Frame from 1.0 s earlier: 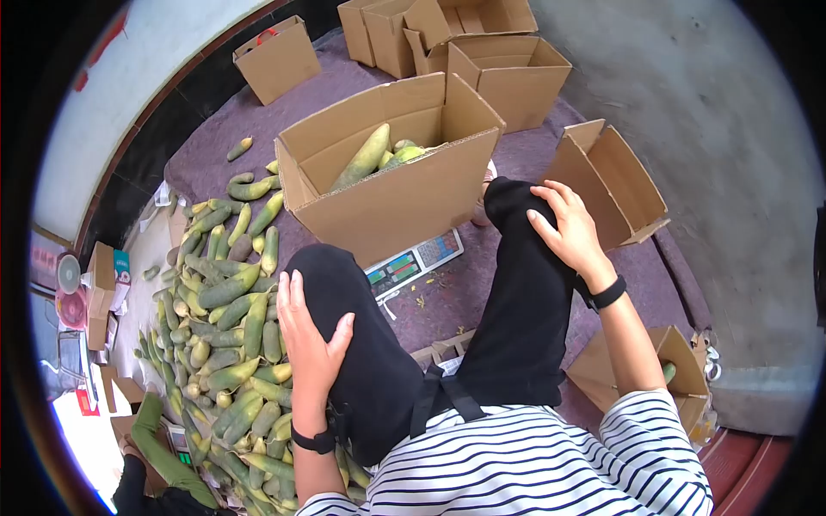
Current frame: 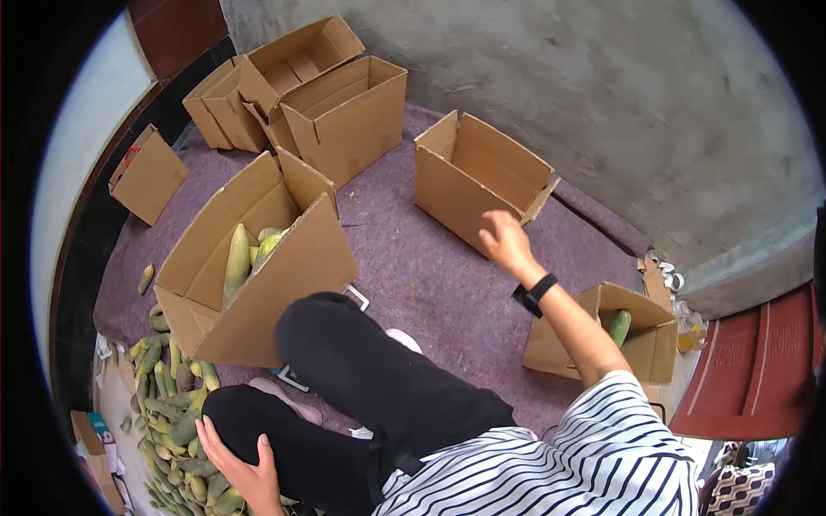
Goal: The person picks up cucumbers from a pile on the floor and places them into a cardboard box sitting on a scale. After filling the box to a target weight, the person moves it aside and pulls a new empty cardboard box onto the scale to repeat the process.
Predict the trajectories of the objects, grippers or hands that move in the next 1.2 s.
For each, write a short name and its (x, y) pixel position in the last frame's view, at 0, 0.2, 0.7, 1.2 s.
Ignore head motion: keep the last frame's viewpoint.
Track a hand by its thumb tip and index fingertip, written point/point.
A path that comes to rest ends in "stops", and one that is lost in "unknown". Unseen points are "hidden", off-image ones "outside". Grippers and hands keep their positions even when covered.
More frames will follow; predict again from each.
empty open cardboard box: (480, 182) (480, 182) (446, 155) (387, 143)
left hand: (254, 441)/(204, 418) (251, 426)/(205, 403) (252, 412)/(203, 391) (258, 398)/(210, 374)
right hand: (482, 234)/(487, 217) (488, 206)/(500, 181) (482, 192)/(478, 187) (399, 231)/(399, 220)

